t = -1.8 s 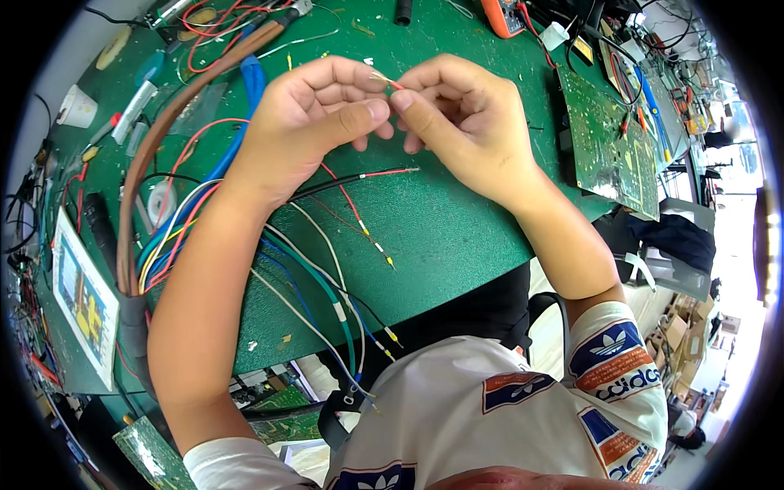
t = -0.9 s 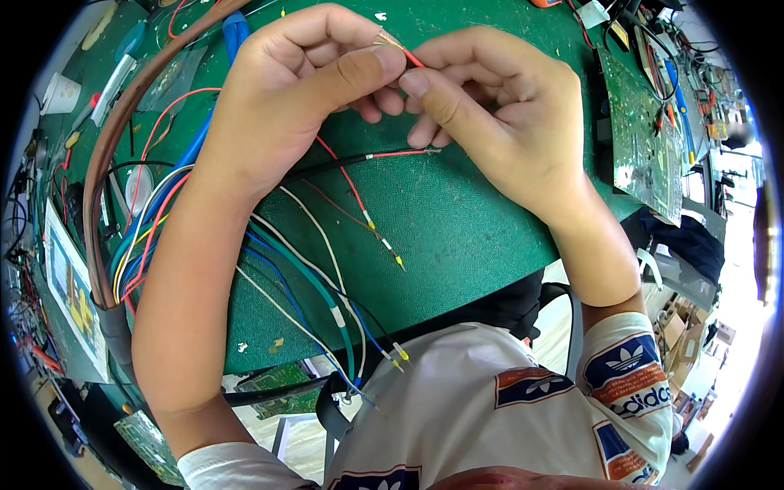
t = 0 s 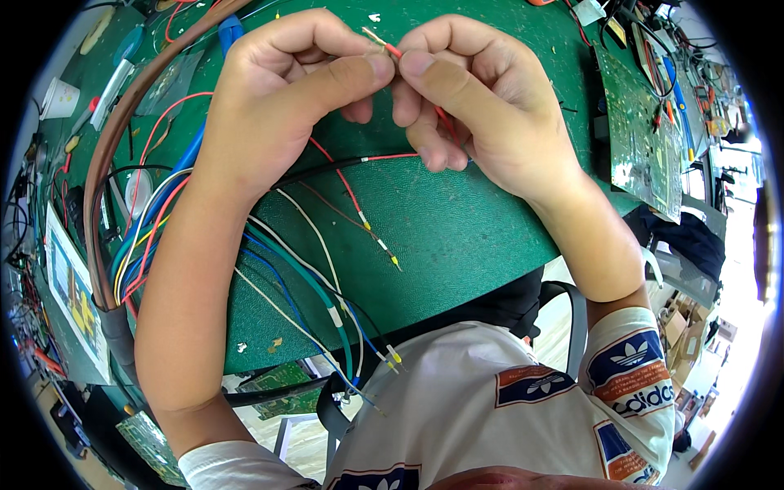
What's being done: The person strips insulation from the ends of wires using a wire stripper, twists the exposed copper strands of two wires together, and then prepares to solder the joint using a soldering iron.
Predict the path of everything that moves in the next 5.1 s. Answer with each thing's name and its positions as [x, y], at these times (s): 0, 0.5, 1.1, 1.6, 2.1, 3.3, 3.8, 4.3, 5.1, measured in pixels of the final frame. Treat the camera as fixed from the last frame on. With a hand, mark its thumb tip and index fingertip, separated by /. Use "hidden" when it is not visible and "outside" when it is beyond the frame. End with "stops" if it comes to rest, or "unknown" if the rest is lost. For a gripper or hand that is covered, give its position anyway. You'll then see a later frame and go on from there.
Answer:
short red wire with stripped end: [441, 114] [407, 47] [405, 54] [408, 55] [407, 55] [396, 63] [394, 67] [467, 133] [404, 76]
right hand: [408, 51]/[388, 69] [419, 67]/[424, 60] [420, 68]/[429, 62] [424, 71]/[435, 67] [423, 70]/[434, 70] [401, 79]/[407, 73] [402, 78]/[394, 85] [418, 75]/[404, 99] [400, 93]/[394, 92]

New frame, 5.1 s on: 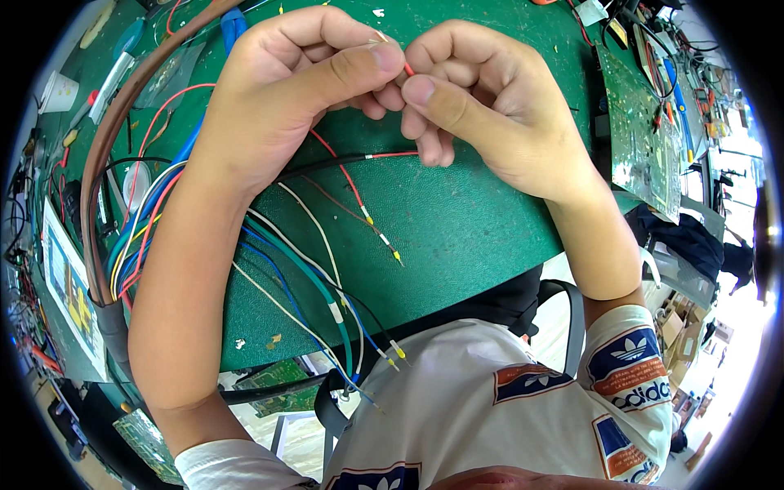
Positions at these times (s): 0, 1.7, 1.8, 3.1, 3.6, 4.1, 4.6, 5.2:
short red wire with stripped end: [409, 70] [406, 70] [403, 70] [398, 67] [428, 120] [450, 97] [439, 115] [358, 44]
blue-handled wire cutters: [519, 53] [519, 53] [519, 53] [519, 53] [519, 53] [519, 53] [519, 53] [474, 62]
left hand: [372, 52]/[370, 61] [358, 53]/[370, 53] [358, 54]/[369, 53] [350, 54]/[358, 57] [352, 51]/[360, 53] [363, 46]/[375, 43] [376, 36]/[391, 30] outside
right hand: [405, 87]/[398, 86] [407, 81]/[397, 80] [406, 83]/[397, 82] [401, 82]/[391, 86] [414, 54]/[382, 76] [437, 40]/[408, 55] [418, 59]/[397, 77] [466, 68]/[480, 40]

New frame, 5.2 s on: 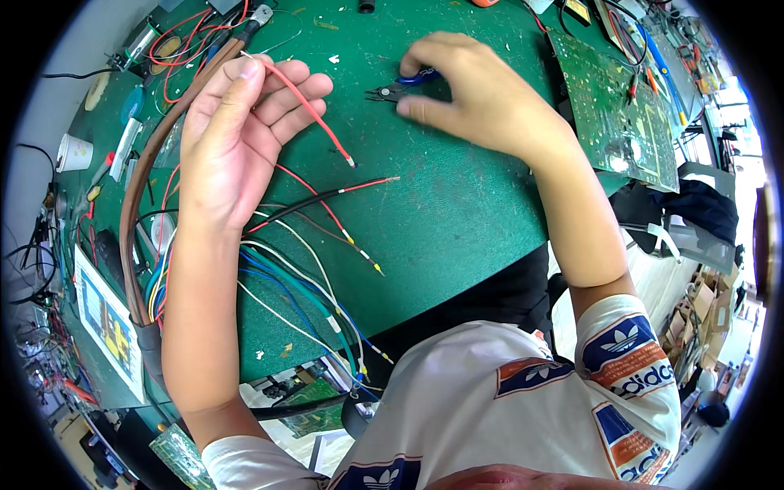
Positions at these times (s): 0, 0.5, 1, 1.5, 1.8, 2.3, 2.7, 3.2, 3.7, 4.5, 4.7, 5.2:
short red wire with stripped end: [306, 105] [292, 110] [285, 155] [280, 145] [282, 145] [285, 147] [286, 149] [289, 152] [294, 154] [293, 136] [294, 136] [294, 159]
blue-handled wire cutters: [416, 88] [431, 64] [398, 95] [378, 123] [378, 122] [379, 120] [381, 122] [384, 128] [381, 136] [376, 134] [374, 137] [385, 140]
left hand: [243, 66]/[268, 67] [281, 73]/[298, 78] [281, 82]/[303, 71] [285, 82]/[303, 75] [289, 90]/[300, 76] [289, 93]/[307, 82] [282, 97]/[306, 86] [293, 98]/[314, 84] [300, 101]/[316, 88] [287, 92]/[310, 82] [288, 93]/[309, 81] [293, 100]/[317, 91]
right hand: [412, 95]/[419, 65] [413, 77]/[429, 72] [407, 73]/[387, 98] [386, 74]/[373, 123] [387, 73]/[375, 123] [385, 71]/[373, 125] [385, 79]/[368, 118] [371, 94]/[350, 144] [361, 105]/[371, 160] [360, 83]/[336, 150] [359, 82]/[343, 155] [356, 98]/[344, 155]

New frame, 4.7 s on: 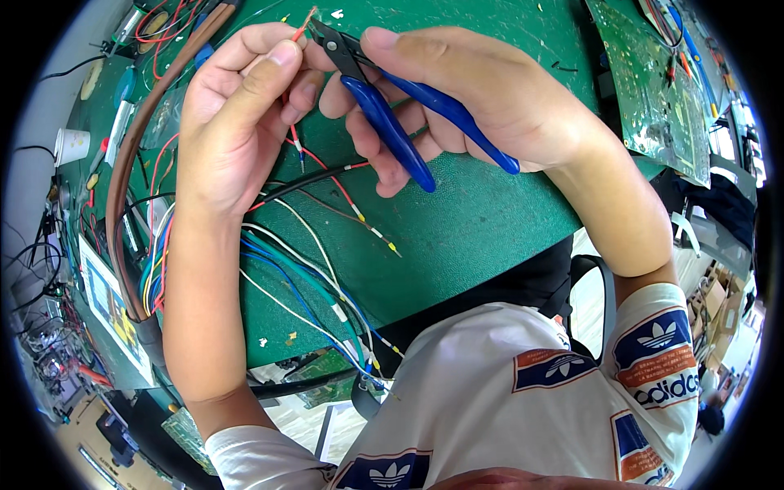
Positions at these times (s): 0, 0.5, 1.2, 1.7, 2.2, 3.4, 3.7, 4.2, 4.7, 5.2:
short red wire with stripped end: [288, 98] [289, 126] [282, 82] [298, 39] [304, 38] [289, 82] [288, 85] [282, 95] stops
left hand: [278, 48]/[305, 32] [285, 55]/[315, 43] [257, 38]/[290, 35] [271, 43]/[309, 52] [274, 45]/[307, 51] [260, 37]/[301, 53] [259, 33]/[303, 45] [266, 33]/[309, 67] [269, 30]/[316, 64] [271, 30]/[315, 63]
right hand: [365, 27]/[348, 119] [362, 46]/[351, 118] [368, 34]/[345, 115] [370, 10]/[352, 109] [366, 30]/[359, 124] [364, 7]/[340, 112] [373, 13]/[335, 110] [359, 25]/[323, 109] [366, 28]/[335, 101] [376, 19]/[343, 101]

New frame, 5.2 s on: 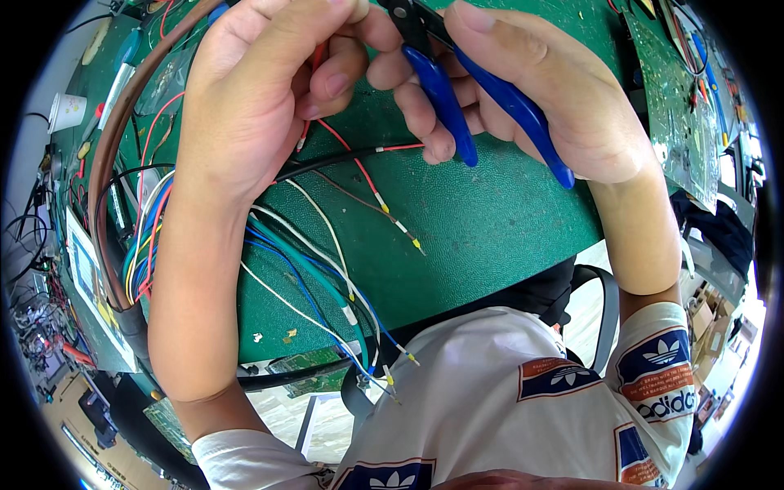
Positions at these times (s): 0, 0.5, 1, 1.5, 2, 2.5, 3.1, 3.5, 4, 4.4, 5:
short red wire with stripped end: [318, 56] [319, 57] [322, 54] [320, 56] [321, 56] [315, 47] outside [410, 13] [424, 20] [428, 14] outside
blue-handled wire cutters: [454, 69] [455, 69] [458, 69] [456, 70] [457, 70] [476, 57] [492, 24] [484, 31] [471, 42] [471, 42] hidden
left hand: outside/[357, 27] outside/[359, 29] outside/[357, 28] outside/[357, 30] outside/[358, 28] outside/[352, 2] [359, 4]/[359, 14] [377, 18]/[367, 28] [390, 23]/[395, 32] [398, 19]/[403, 25] [391, 8]/outside
right hand: outside/[392, 71] outside/[388, 71] outside/[389, 77] outside/[387, 78] outside/[385, 77] outside/[404, 53] [454, 31]/outside [462, 29]/outside [468, 12]/outside [480, 10]/outside [493, 19]/[470, 10]

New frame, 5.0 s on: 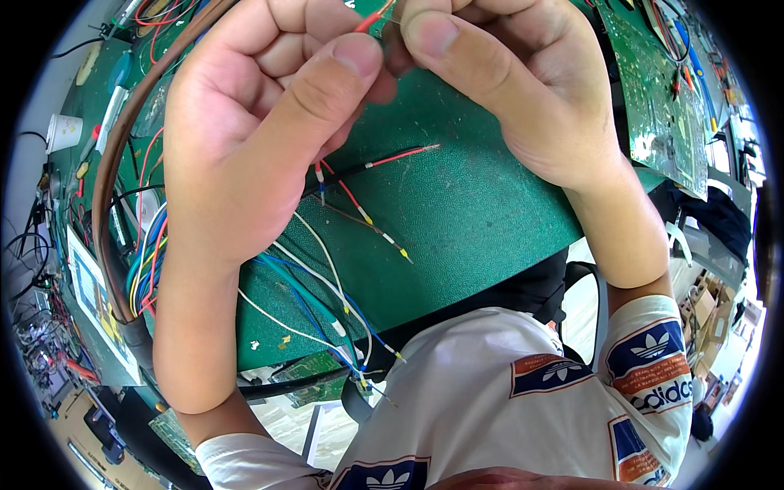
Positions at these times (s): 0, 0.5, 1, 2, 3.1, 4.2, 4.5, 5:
short red wire with stripped end: [365, 26] [367, 33] [380, 47] [310, 0] [304, 54] [289, 1] [319, 16] [331, 21]
blue-handled wire cutters: hidden hidden hidden [436, 54] [459, 129] [409, 93] [424, 98] [430, 98]
left hand: [345, 39]/[347, 22] [356, 44]/[354, 28] [378, 54]/[361, 50] [301, 19]/[313, 11] [319, 40]/[377, 28] [294, 11]/[302, 2] [309, 38]/[322, 18] [313, 46]/[323, 17]
right hand: [438, 38]/[418, 30] [409, 66]/[395, 61] [421, 65]/[390, 39] [431, 63]/[427, 14] [485, 46]/[347, 146] [405, 58]/[373, 104] [404, 39]/[396, 115] [421, 62]/[403, 129]

